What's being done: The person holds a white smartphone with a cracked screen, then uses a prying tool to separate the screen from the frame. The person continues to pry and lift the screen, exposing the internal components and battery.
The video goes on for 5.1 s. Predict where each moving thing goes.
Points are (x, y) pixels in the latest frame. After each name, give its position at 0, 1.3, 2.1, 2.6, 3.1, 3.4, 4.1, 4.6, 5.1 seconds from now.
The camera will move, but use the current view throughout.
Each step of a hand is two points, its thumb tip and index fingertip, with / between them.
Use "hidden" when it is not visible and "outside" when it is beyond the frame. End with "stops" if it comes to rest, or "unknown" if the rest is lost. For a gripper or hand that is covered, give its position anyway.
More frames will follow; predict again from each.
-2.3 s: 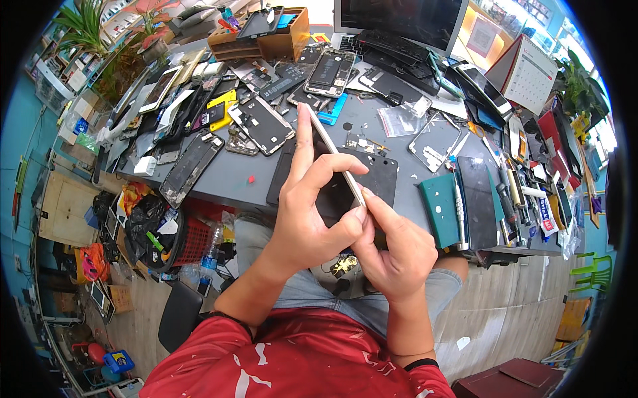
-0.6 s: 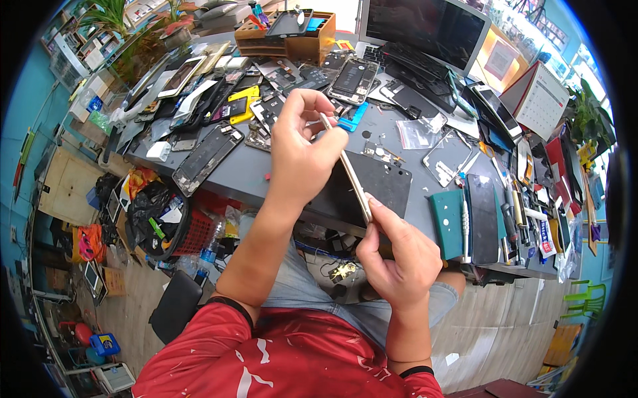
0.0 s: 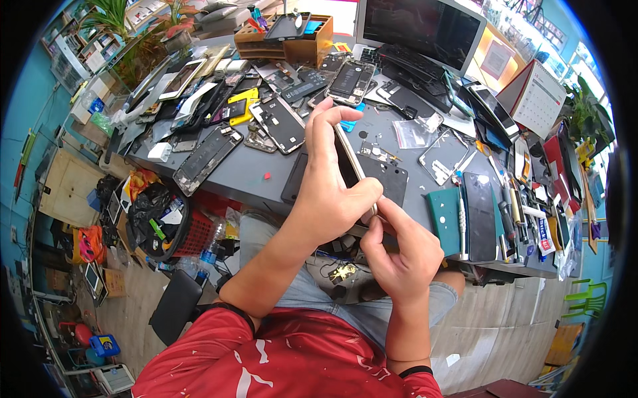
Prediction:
white smartphone: (354, 167) (367, 162) (353, 156) (359, 154) (364, 150) (365, 155) (375, 150) (350, 151) (343, 161)
left hand: (366, 179)/(352, 116) (343, 103)/(340, 84) (323, 112)/(368, 134) (332, 109)/(369, 130) (354, 111)/(372, 119) (358, 119)/(361, 102) (394, 142)/(352, 93) (321, 114)/(335, 97) (302, 108)/(348, 102)
right hand: (371, 220)/(378, 193) (392, 215)/(406, 176) (385, 215)/(382, 196) (385, 211)/(374, 180) (379, 226)/(357, 198) (381, 227)/(375, 189) (400, 183)/(405, 112) (378, 218)/(390, 168) (392, 180)/(399, 160)

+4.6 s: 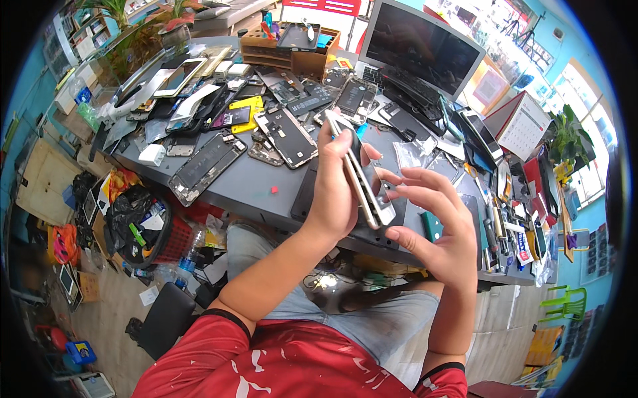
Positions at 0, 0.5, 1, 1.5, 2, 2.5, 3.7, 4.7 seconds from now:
white smartphone: (361, 171) (356, 181) (361, 199) (359, 209) (361, 205) (350, 217) (363, 212) (329, 211)
left hand: (335, 133)/(344, 115) (315, 124)/(357, 121) (325, 130)/(381, 137) (323, 126)/(374, 144) (323, 140)/(369, 138) (323, 157)/(334, 139) (338, 215)/(359, 155) (326, 167)/(327, 158)
right hand: (386, 234)/(400, 190) (404, 202)/(413, 184) (442, 176)/(442, 156) (435, 201)/(439, 177) (364, 250)/(401, 202) (351, 271)/(384, 227) (360, 244)/(392, 210) (493, 270)/(503, 265)

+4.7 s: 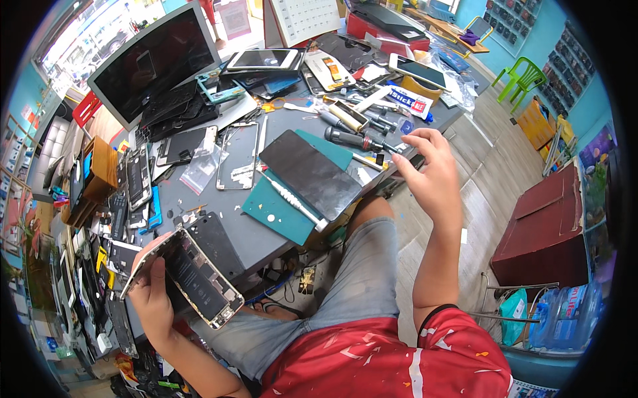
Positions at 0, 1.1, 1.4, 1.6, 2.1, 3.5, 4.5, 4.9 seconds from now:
white smartphone: (197, 277) (195, 276) (200, 277) (203, 278) (211, 270) (203, 275) stops
gray precision screwdriver: (330, 118) (330, 118) (330, 118) (328, 112) (358, 100) (194, 219) (187, 224) (188, 233)
left hand: (158, 258)/(158, 246) (153, 259)/(153, 251) (156, 259)/(155, 249) (161, 255)/(161, 246) (166, 240)/(165, 227) (161, 243)/(139, 214) stops
right hand: (398, 157)/(406, 140) (388, 143)/(391, 132) (347, 126)/(348, 123) (331, 114)/(340, 110) (341, 90)/(349, 85) (195, 229)/(184, 218) (187, 232)/(181, 223) (193, 247)/(184, 228)

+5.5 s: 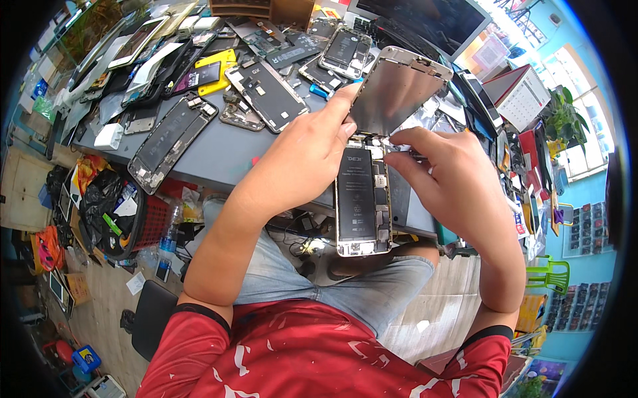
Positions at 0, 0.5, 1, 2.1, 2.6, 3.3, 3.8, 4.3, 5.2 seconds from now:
gray precision screwdriver: (414, 153) (427, 194) (422, 248) (425, 219) (424, 217) (407, 203) (425, 205) (425, 217) (425, 221)
right hand: (395, 169)/(401, 143) (423, 207)/(423, 186) (418, 257)/(419, 239) (414, 228)/(421, 209) (416, 223)/(419, 207) (398, 208)/(403, 189) (407, 220)/(409, 191) (423, 230)/(424, 207) (421, 228)/(424, 212)

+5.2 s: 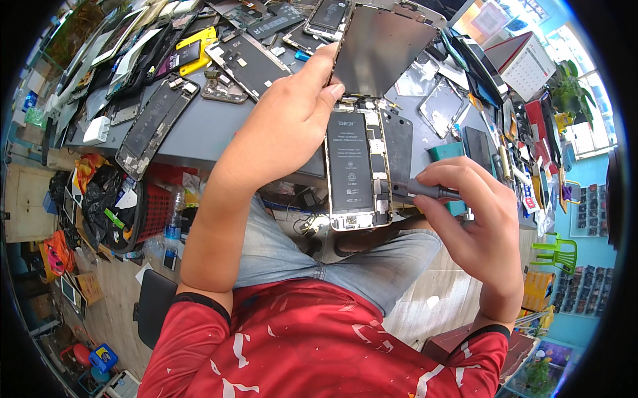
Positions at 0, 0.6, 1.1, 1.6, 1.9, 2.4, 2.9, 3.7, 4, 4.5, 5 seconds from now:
gray precision screwdriver: (430, 190) (411, 148) (401, 125) (399, 120) (398, 120) (397, 125) (413, 142) (386, 129) (392, 127) (397, 129) (416, 151)
left hand: (337, 87)/(337, 51) (336, 87)/(337, 50) (335, 87)/(339, 54) (338, 85)/(338, 55) (336, 86)/(337, 61) (338, 87)/(338, 60) (338, 88)/(338, 60) (336, 94)/(332, 80) (337, 88)/(333, 66) (337, 89)/(337, 66) (336, 86)/(338, 62)
right hand: (425, 199)/(428, 181) (405, 213)/(386, 178) (391, 192)/(390, 181) (383, 183)/(389, 173) (383, 181)/(390, 171) (383, 184)/(393, 177) (399, 188)/(401, 180) (378, 188)/(383, 171) (381, 181)/(387, 175) (384, 182)/(393, 178) (394, 201)/(389, 184)

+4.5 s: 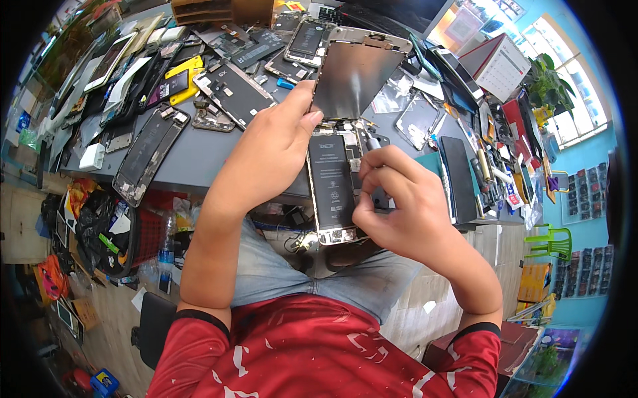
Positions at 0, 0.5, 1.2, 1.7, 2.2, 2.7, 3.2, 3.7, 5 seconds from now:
gray precision screwdriver: (374, 146) (393, 165) (396, 166) (421, 200) (382, 210) (368, 206) (395, 225) (433, 174) (416, 175)
right hand: (365, 197)/(372, 192) (376, 213)/(370, 198) (381, 215)/(370, 194) (413, 200)/(410, 187) (376, 206)/(383, 198) (368, 196)/(380, 192) (384, 230)/(383, 213) (417, 187)/(411, 167) (386, 174)/(403, 163)

